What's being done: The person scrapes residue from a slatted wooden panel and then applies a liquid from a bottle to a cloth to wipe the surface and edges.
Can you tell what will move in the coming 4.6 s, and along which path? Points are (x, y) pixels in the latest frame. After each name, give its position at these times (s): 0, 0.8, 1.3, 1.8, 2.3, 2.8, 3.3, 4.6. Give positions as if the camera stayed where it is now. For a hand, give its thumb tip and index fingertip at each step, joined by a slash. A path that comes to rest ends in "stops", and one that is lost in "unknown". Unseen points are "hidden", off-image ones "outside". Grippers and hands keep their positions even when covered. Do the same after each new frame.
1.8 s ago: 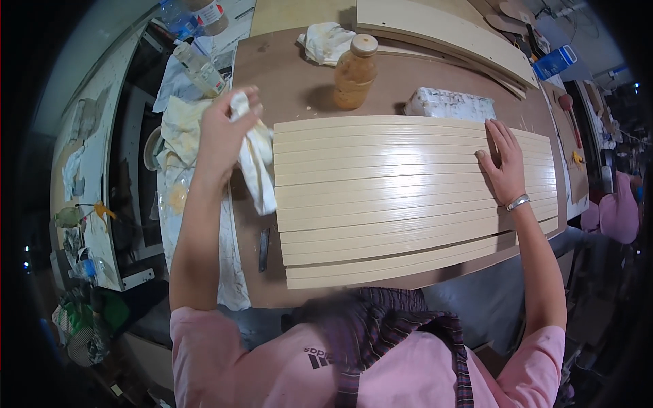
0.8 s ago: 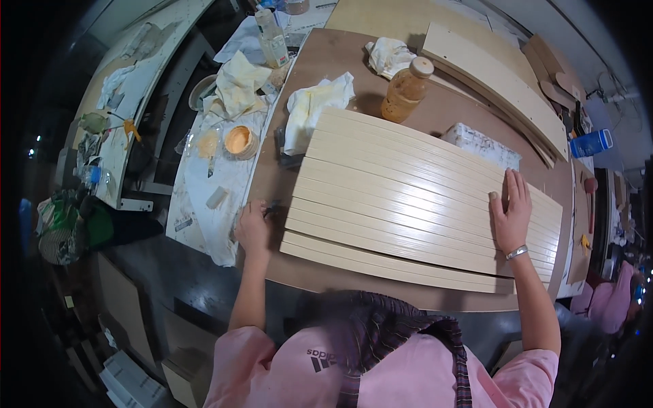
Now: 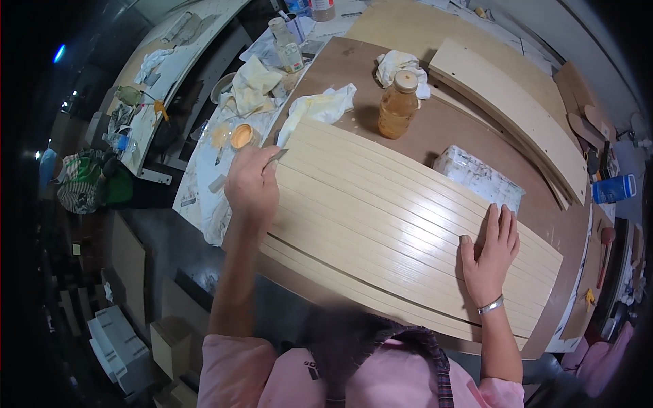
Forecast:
small metal scraper blade: (279, 155) (283, 144) (306, 151) (323, 144) (323, 147) (370, 162) (382, 160) (389, 159)
left hand: (268, 164)/(273, 150) (278, 156)/(281, 147) (290, 158)/(291, 151) (305, 153)/(306, 145) (310, 157)/(312, 151) (346, 163)/(348, 162) (359, 163)/(359, 156) (361, 166)/(364, 159)

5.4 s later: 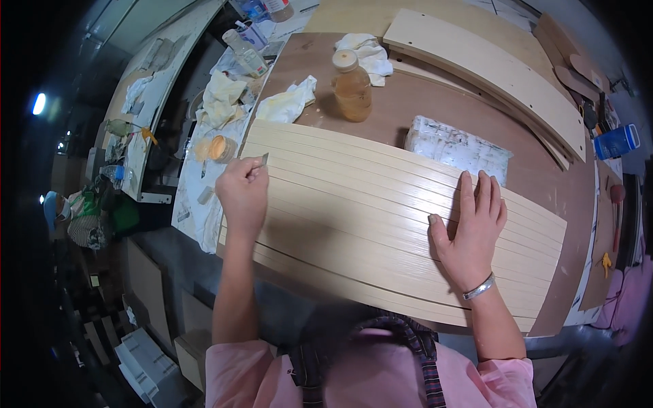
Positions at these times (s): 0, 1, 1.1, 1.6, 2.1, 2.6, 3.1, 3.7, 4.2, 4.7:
small metal scraper blade: (263, 159) (304, 170) (228, 176) (270, 183) (283, 180) (262, 172) (245, 179) (275, 172) (291, 157) (288, 157)
left hand: (264, 169)/(266, 160) (295, 180)/(300, 174) (236, 181)/(237, 175) (255, 187)/(254, 179) (277, 189)/(280, 182) (255, 179)/(257, 173) (249, 186)/(250, 180) (277, 184)/(280, 181) (282, 163)/(286, 159) (288, 162)/(293, 160)

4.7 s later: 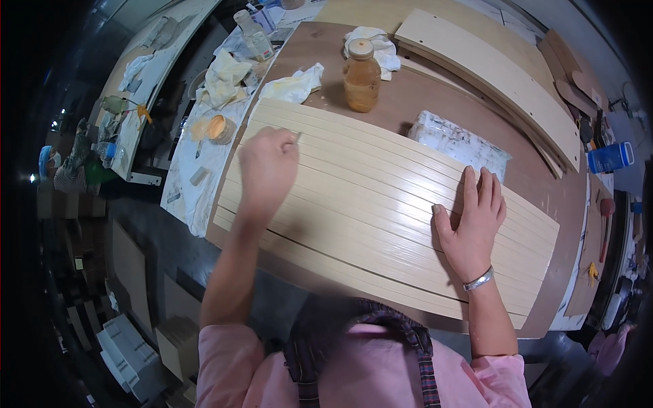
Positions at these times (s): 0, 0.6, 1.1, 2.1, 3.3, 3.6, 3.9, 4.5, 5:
white wiping cloth with yellow stains: (292, 88) (292, 88) (292, 88) (292, 88) (290, 90) (263, 82) (281, 85) (333, 85) (339, 86)
small metal scraper blade: (296, 138) (260, 131) (286, 217) (237, 228) (224, 193) (222, 186) hidden hidden hidden
plastic bottle of amber liquid: (361, 79) (361, 79) (361, 79) (361, 79) (361, 79) (361, 79) (361, 79) (392, 60) (422, 67)
left hand: (296, 143)/(301, 141) (263, 140)/(263, 138) (274, 220)/(276, 219) (250, 235)/(251, 232) (269, 104)/(264, 108) (237, 66)/(247, 61) (270, 71)/(277, 64) (321, 64)/(337, 64) (331, 64)/(349, 66)
right hand: (441, 210)/(473, 170) (442, 209)/(473, 170) (447, 207)/(475, 168) (451, 201)/(478, 165) (461, 201)/(483, 172) (458, 188)/(481, 161) (391, 114)/(414, 85) (392, 80)/(396, 52) (425, 80)/(414, 63)

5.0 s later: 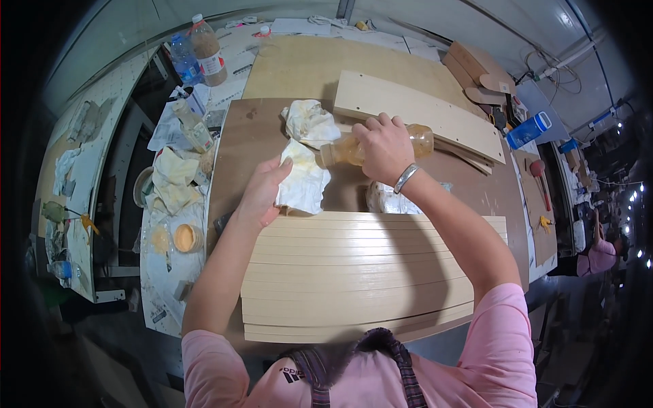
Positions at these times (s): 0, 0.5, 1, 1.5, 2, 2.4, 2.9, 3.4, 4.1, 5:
white wiping cloth with yellow stains: (302, 178) (301, 184) (286, 177) (379, 204) (455, 203) (476, 202) (499, 212) (500, 219) (497, 235) (436, 216)
plastic bottle of amber liquid: (374, 146) (372, 156) (325, 137) (316, 162) stops
slatted light wooden panel: (369, 273) (369, 273) (369, 273) (369, 273) (369, 273) (369, 273) (369, 273) (369, 273) (369, 273) (419, 274)
left hand: (292, 160)/(305, 156) (292, 164)/(305, 160) (296, 248)/(306, 219) (396, 268)/(407, 231) (454, 256)/(463, 226) (477, 240)/(485, 219) (479, 231)/(486, 222) (471, 228)/(474, 223) (416, 256)/(418, 249) (318, 264)/(325, 254)
right hand: (373, 152)/(361, 140) (370, 162)/(357, 148) (316, 162)/(321, 129) (387, 169)/(389, 148) (495, 220)/(489, 212) (495, 215)/(485, 209) (494, 215)/(483, 212) (496, 216)/(483, 213) (506, 270)/(504, 251) (501, 285)/(499, 278)

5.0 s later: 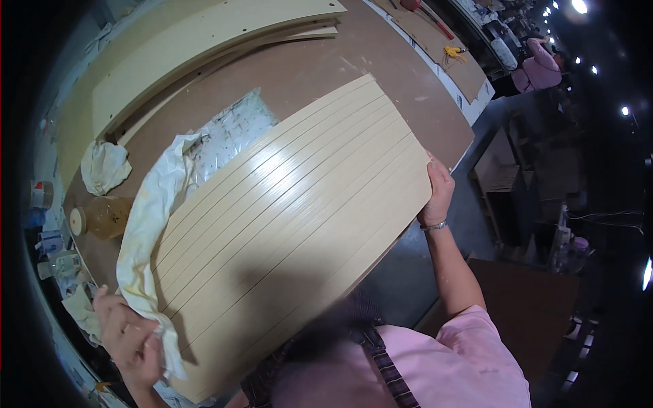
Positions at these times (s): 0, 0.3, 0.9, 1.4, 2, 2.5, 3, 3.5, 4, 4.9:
white wiping cloth with yellow stains: (148, 235) (174, 204) (316, 79) (335, 86) (319, 92) (347, 101) (359, 111) (347, 145) (347, 145) (343, 154)
slatted light wooden panel: (286, 235) (293, 228) (298, 217) (283, 208) (273, 210) (275, 206) (265, 197) (257, 201) (254, 203) (252, 199)
left hand: (159, 330)/(153, 321) (209, 298)/(211, 273) (355, 131)/(377, 124) (352, 127)/(365, 123) (315, 140)/(332, 132) (335, 173)/(357, 160) (391, 180)/(406, 168) (399, 201)/(413, 186) (409, 206)/(421, 182) (393, 180)/(407, 157)
right hand: (430, 163)/(422, 152) (435, 161)/(425, 150) (426, 167)/(416, 158) (422, 170)/(411, 157) (421, 167)/(412, 155) (424, 168)/(415, 155) (424, 164)/(415, 150) (418, 167)/(406, 149) (395, 208)/(400, 148) (392, 216)/(394, 152)

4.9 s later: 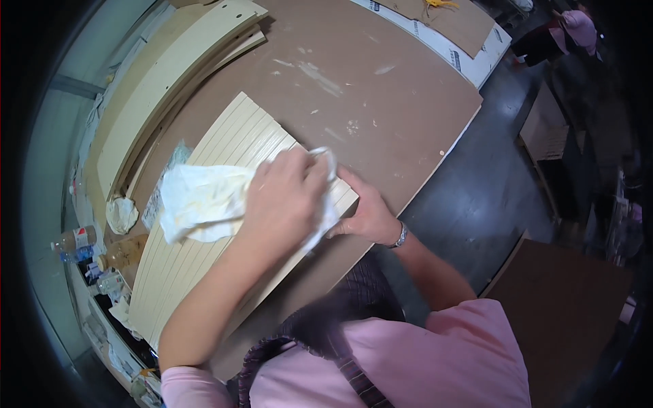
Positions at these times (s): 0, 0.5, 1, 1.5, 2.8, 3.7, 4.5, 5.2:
white wiping cloth with yellow stains: (219, 199) (193, 213) (180, 269) (152, 261) (152, 242) (136, 290) (136, 298) (146, 307)
slatted light wooden panel: (233, 219) (236, 214) (242, 225) (243, 247) stops
left hand: (305, 203)/(314, 172) (268, 237)/(274, 211) (238, 232)/(237, 213) (212, 247)/(212, 233) (196, 226)/(189, 202) (158, 299)/(150, 280) (153, 321)/(150, 313) (148, 316)/(148, 311)
right hand: (326, 238)/(323, 160) (329, 235)/(325, 158) (334, 229)/(336, 157) (279, 216)/(281, 168) (293, 202)/(285, 166) (197, 218)/(189, 178) (204, 203)/(194, 168) (205, 196)/(197, 163)

